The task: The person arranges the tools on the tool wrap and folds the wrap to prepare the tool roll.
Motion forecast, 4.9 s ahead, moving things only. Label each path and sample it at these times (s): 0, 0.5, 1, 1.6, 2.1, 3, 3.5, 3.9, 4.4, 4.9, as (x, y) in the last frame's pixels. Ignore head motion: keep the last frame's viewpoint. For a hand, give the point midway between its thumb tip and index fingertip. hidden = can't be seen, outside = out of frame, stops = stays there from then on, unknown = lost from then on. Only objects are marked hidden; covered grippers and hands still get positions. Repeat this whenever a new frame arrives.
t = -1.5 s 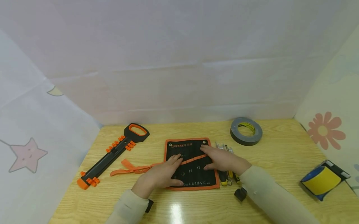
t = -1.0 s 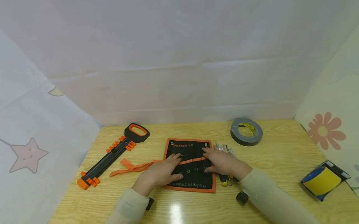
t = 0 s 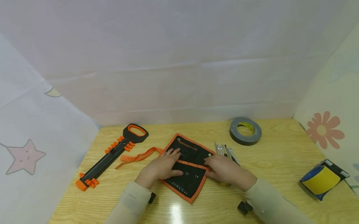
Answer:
right hand: (200, 171) (196, 159) (195, 157) (197, 162) (199, 167) (201, 177) (201, 177) (204, 170) (214, 164) (217, 170)

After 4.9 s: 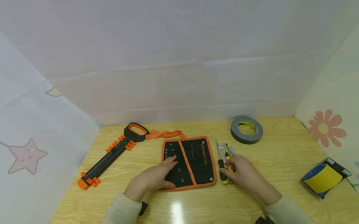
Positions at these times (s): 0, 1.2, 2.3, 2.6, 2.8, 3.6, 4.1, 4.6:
black and yellow flathead screwdriver: (222, 166) (217, 165) (229, 154) (229, 156) (229, 158) (227, 167) (224, 170) (220, 172)
right hand: (218, 169) (218, 174) (230, 161) (233, 160) (233, 161) (231, 167) (227, 169) (221, 172)

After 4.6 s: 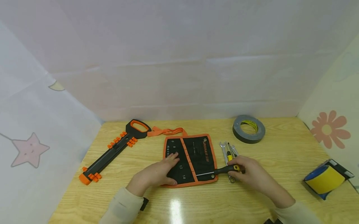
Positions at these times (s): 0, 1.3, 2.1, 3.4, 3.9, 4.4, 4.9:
black and yellow flathead screwdriver: (222, 170) (205, 174) (201, 175) (204, 174) stops
right hand: (222, 171) (205, 175) (200, 174) (220, 159) stops

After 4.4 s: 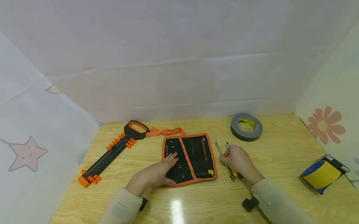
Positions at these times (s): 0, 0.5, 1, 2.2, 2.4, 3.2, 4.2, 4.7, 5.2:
silver combination wrench: (224, 161) (225, 160) (224, 153) (213, 156) (211, 159) (203, 164) (199, 164) (202, 164) (198, 164)
right hand: (219, 161) (218, 158) (218, 152) (211, 158) (209, 160) (202, 165) (199, 161) (209, 162) (202, 164)

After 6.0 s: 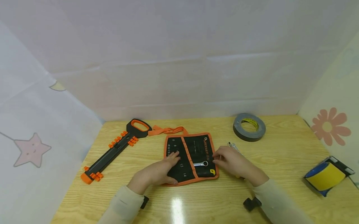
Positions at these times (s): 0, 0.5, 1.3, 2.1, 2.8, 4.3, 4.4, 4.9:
small yellow screwdriver: hidden (233, 161) (228, 158) (222, 151) (212, 155) (197, 156) stops
right hand: (209, 160) (228, 166) (227, 166) (223, 156) (213, 155) (198, 155) (197, 155) (194, 155)

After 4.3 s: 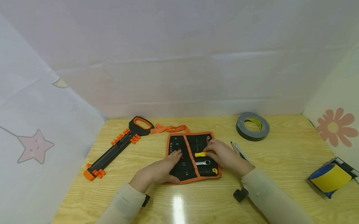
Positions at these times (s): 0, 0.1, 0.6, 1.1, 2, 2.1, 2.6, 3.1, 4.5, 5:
black and yellow Phillips screwdriver: (236, 151) (236, 151) (236, 151) (236, 151) (236, 151) (236, 151) (242, 163) (242, 163) (237, 156) (232, 150)
right hand: (200, 154) (199, 154) (196, 154) (196, 154) (217, 152) (221, 154) (235, 164) (239, 171) (236, 162) (229, 155)

